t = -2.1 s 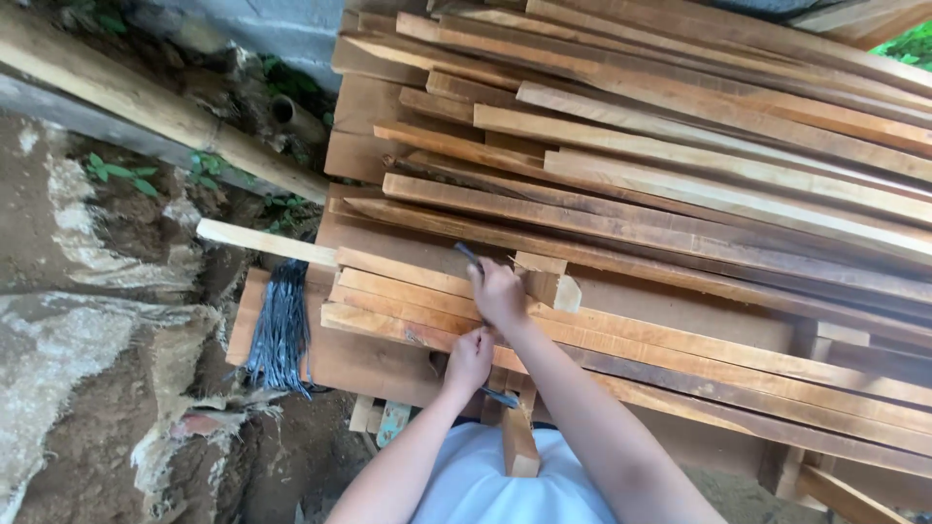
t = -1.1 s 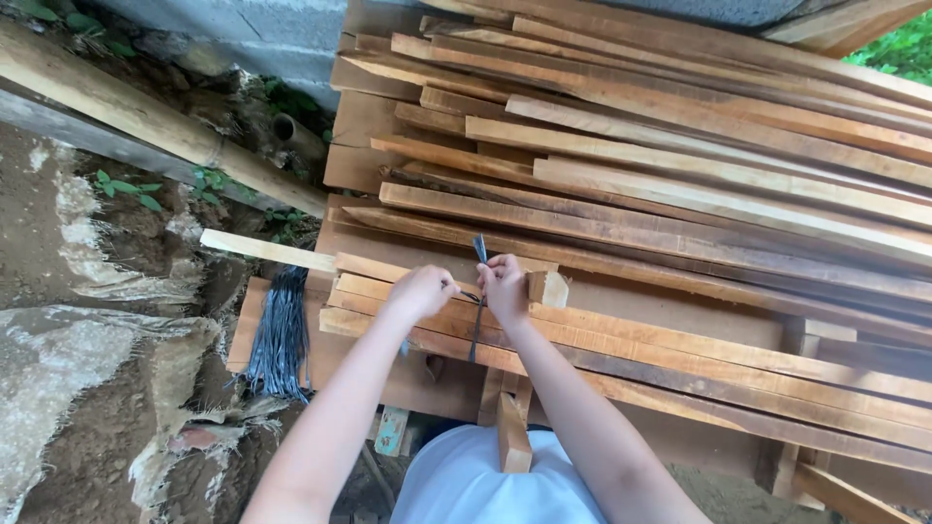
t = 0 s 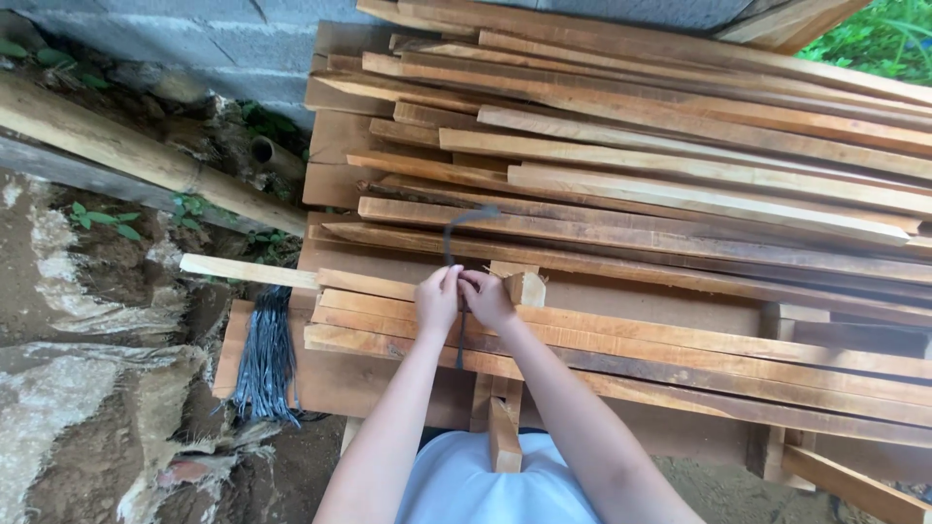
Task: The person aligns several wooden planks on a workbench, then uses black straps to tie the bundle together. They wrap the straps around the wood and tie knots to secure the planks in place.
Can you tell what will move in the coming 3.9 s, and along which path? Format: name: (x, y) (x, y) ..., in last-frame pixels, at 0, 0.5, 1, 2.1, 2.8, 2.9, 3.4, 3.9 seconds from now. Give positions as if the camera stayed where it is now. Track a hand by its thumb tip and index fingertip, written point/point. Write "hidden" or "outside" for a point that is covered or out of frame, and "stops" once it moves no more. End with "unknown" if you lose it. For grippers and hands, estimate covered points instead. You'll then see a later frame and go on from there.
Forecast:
black plastic tying strap: (462, 298) (469, 282) (467, 301) (470, 276) (479, 311) stops
left hand: (456, 268)/(462, 270) (468, 299)/(464, 319) (479, 326)/(472, 338) (483, 333)/(481, 339) (484, 340)/(479, 345) (483, 341)/(478, 345) (485, 344)/(479, 346) (482, 335)/(471, 347)
right hand: (458, 284)/(453, 278) (459, 267)/(467, 275) (463, 270)/(472, 273) (465, 294)/(485, 289) (467, 284)/(489, 282) (467, 277)/(489, 278) (478, 288)/(486, 293) (470, 274)/(465, 279)

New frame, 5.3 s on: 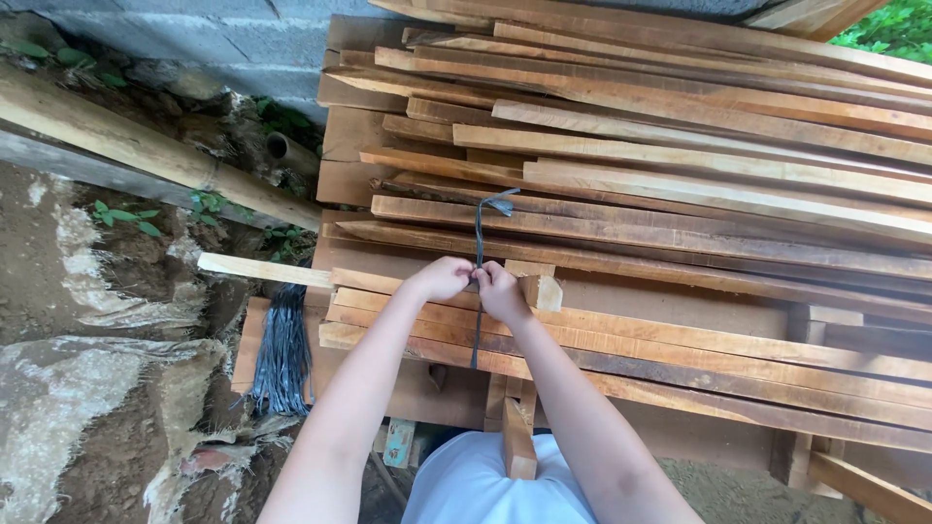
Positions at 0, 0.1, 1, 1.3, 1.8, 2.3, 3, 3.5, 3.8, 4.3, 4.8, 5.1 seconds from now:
left hand: (465, 279)/(476, 276) (466, 281)/(470, 280) (470, 280)/(472, 280) (472, 284)/(475, 283) (473, 277)/(474, 274) (480, 262)/(473, 267) (479, 256)/(470, 267) (478, 252)/(469, 262) (478, 253)/(468, 265) (475, 251)/(467, 262) (480, 251)/(466, 258) (473, 265)/(463, 261)
right hand: (481, 272)/(475, 279) (479, 271)/(475, 277) (486, 279)/(481, 278) (475, 296)/(484, 302) (489, 287)/(493, 291) (486, 301)/(486, 310) (483, 315)/(496, 311) (492, 298)/(485, 301) (486, 307)/(487, 320) (490, 307)/(485, 317) (477, 301)/(487, 275) (479, 260)/(474, 276)

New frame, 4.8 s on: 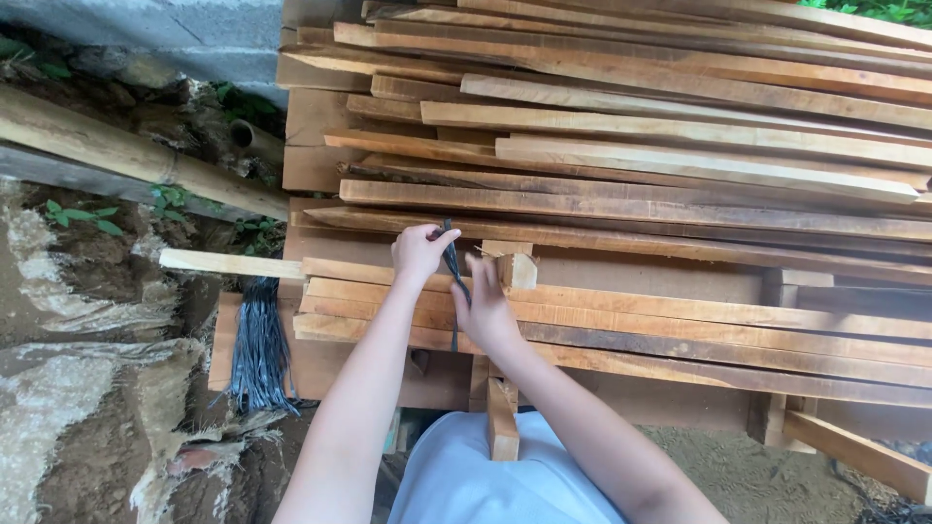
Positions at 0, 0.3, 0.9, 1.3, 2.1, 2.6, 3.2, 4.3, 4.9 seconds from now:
black plastic tying strap: (457, 277) (461, 280) (464, 284) (438, 296) stops
black plastic tying strap: hidden hidden hidden hidden hidden hidden hidden (333, 333) (647, 390)
left hand: (459, 233)/(445, 241) (453, 248)/(443, 245) (464, 269)/(457, 265) (450, 313)/(429, 284) (336, 378)/(339, 373) (215, 376)/(217, 369) (241, 364)/(239, 364) (314, 366)/(329, 367) (628, 389)/(621, 378)
right hand: (458, 285)/(467, 257) (459, 243)/(454, 259) (459, 233)/(452, 249) (445, 322)/(456, 280) (333, 364)/(334, 334) (250, 376)/(254, 367) (255, 344)/(257, 342) (352, 342)/(357, 346) (657, 404)/(640, 394)

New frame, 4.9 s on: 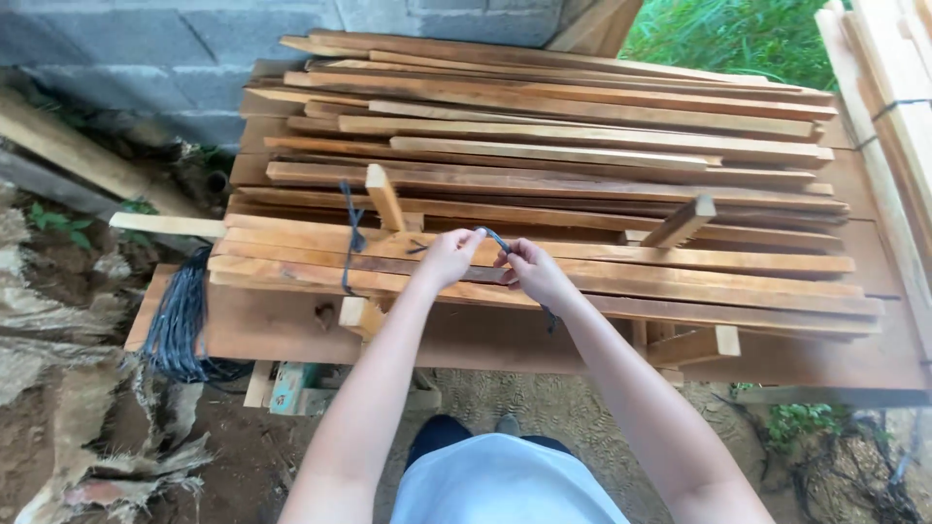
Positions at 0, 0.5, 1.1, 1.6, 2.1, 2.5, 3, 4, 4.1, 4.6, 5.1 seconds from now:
black plastic tying strap: (501, 245) (553, 272) (606, 290) (611, 298) (560, 374) (554, 357) (548, 351) (575, 217) (577, 224) (589, 244) (584, 240)
left hand: (479, 236)/(483, 242) (555, 262)/(555, 274) (574, 311)/(555, 256) (545, 310)/(543, 249) (542, 269)/(540, 252) (550, 245)/(538, 256) (566, 261)/(545, 272) (582, 220)/(583, 224) (580, 224)/(582, 227) (560, 253)/(543, 211) (584, 256)/(580, 261)
right hand: (510, 256)/(500, 254) (573, 277)/(565, 270) (595, 299)/(583, 316) (605, 304)/(593, 321) (555, 365)/(553, 377) (558, 325)/(549, 329) (544, 332)/(548, 328) (578, 276)/(590, 267) (576, 253)/(589, 239) (584, 245)/(580, 252) (589, 257)/(595, 251)

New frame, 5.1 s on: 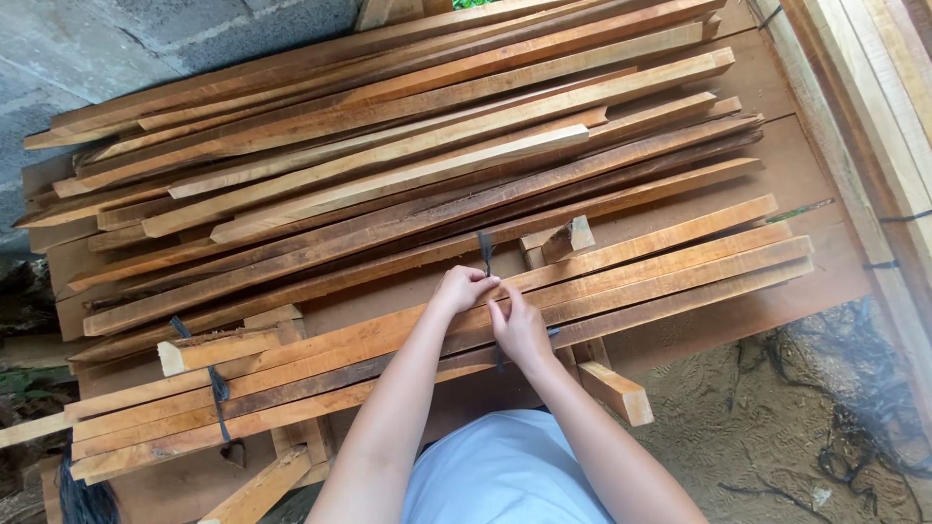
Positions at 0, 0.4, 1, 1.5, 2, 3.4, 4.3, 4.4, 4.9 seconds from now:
black plastic tying strap: (488, 272) (463, 263) (469, 285) (487, 304) (488, 301) (477, 282) (485, 287) stops
left hand: (494, 283)/(493, 285) (468, 267)/(471, 282) (478, 283)/(475, 304) (488, 307)/(493, 313) (485, 298)/(490, 309) (484, 284)/(478, 292) (479, 277)/(480, 291) (481, 282)/(480, 291) (481, 289)/(482, 292)
right hand: (492, 306)/(499, 291) (496, 389)/(508, 393) (490, 295)/(486, 297) (491, 292)/(486, 286) (485, 330)/(485, 329) (481, 292)/(476, 303) (486, 282)/(480, 288) (494, 281)/(484, 287) (484, 302)/(482, 288)

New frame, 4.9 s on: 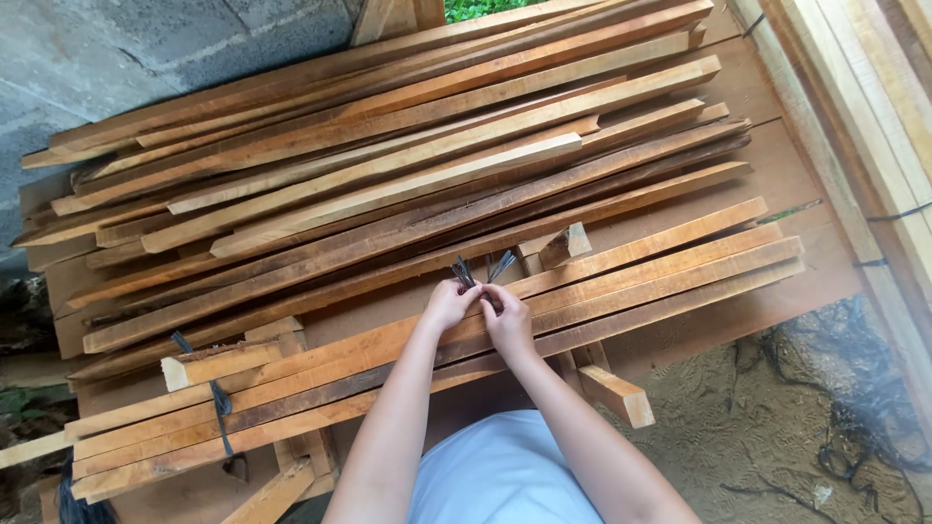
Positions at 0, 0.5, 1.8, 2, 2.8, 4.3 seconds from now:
left hand: (480, 291)/(481, 294) (482, 291)/(479, 293) (484, 289)/(480, 293) (485, 291)/(481, 293) (481, 277)/(479, 296) (468, 272)/(475, 282)
right hand: (483, 303)/(481, 290) (500, 300)/(495, 300) (474, 305)/(475, 305) (474, 305)/(479, 302) (481, 290)/(474, 294) (487, 322)/(482, 315)

